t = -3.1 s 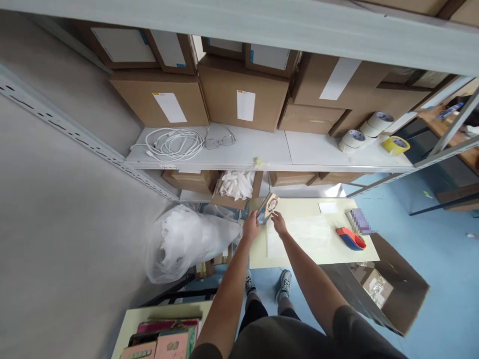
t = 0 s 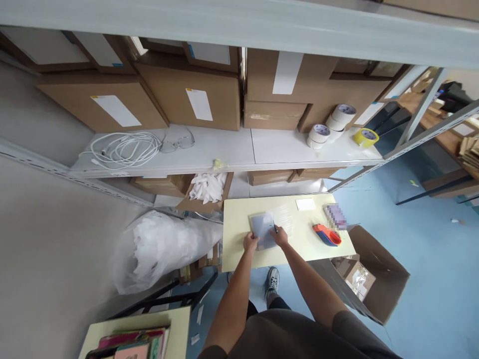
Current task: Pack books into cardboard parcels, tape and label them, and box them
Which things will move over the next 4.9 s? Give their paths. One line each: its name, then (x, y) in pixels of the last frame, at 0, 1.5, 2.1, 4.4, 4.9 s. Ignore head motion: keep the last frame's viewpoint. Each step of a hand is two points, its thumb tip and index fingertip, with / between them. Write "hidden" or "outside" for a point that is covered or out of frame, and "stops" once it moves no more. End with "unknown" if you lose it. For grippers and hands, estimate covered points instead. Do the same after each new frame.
blue illustrated book: (263, 230) (271, 225) (237, 216) (245, 220) (245, 220)
translucent wrapping sheet: (268, 227) (271, 224) (236, 215) (245, 219) (245, 219)
right hand: (271, 231)/(272, 227) (291, 214)/(281, 218) (252, 208)/(247, 210) outside outside

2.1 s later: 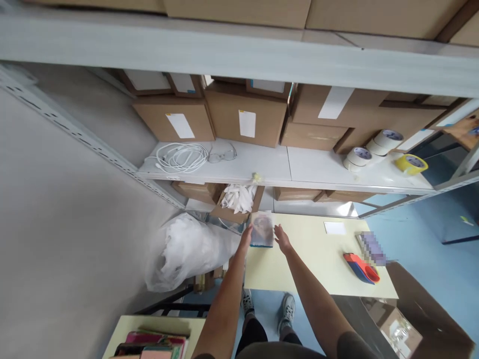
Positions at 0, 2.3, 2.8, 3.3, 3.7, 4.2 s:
right hand: (280, 223)/(273, 224) outside outside outside outside (308, 347)/(294, 319)

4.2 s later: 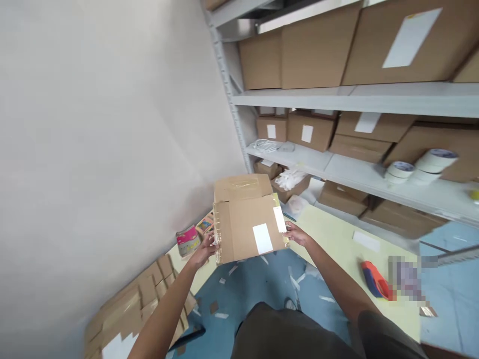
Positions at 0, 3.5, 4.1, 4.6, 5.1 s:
brown cardboard box with white labels: (248, 218) (333, 232) (327, 238) (322, 240) (318, 236)

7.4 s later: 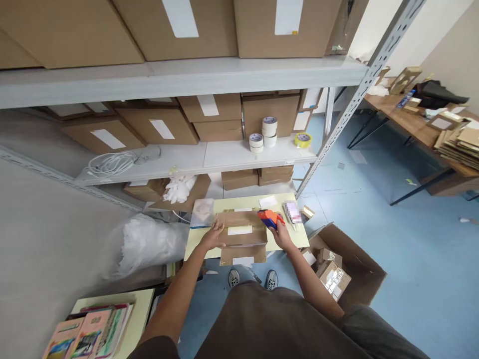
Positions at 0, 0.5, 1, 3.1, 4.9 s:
orange and blue tape dispenser: (270, 219) (238, 224) (240, 226) (256, 222) (274, 222)
left hand: (228, 247)/(225, 225) (228, 243)/(229, 221) (225, 214)/(229, 217) (216, 223)/(217, 224) (225, 219)/(220, 219)
right hand: (270, 227)/(271, 223) (235, 230)/(239, 227) (237, 232)/(241, 229) (254, 222)/(262, 224) (272, 223)/(279, 223)

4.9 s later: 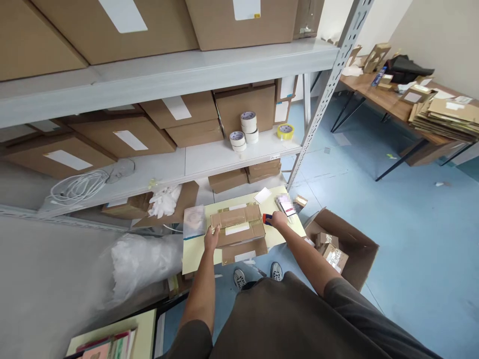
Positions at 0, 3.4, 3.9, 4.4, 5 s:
brown cardboard box with white labels: (239, 231) (234, 216) (235, 211) (232, 212) (228, 214)
orange and blue tape dispenser: (269, 219) (277, 231) stops
left hand: (219, 226)/(214, 226) (220, 227)/(207, 217) (222, 234)/(212, 221) unknown
right hand: (267, 221)/(274, 219) (252, 221)/(254, 212) unknown

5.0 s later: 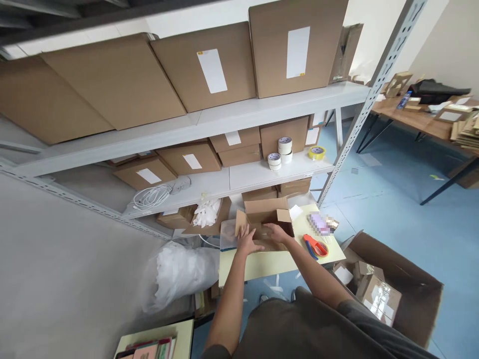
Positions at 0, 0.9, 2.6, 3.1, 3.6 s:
blue illustrated book: (228, 234) (228, 234) (229, 234) (229, 240) (224, 246)
translucent wrapping sheet: (228, 232) (228, 232) (229, 231) (229, 238) (225, 244)
brown cardboard box with white labels: (265, 225) (267, 226) (283, 231) stops
left hand: (263, 249)/(256, 230) (261, 251)/(259, 242) (228, 242)/(226, 235) unknown
right hand: (265, 236)/(261, 226) (277, 231)/(274, 218) (234, 237)/(235, 228) (235, 247)/(237, 239) (230, 253)/(232, 247)

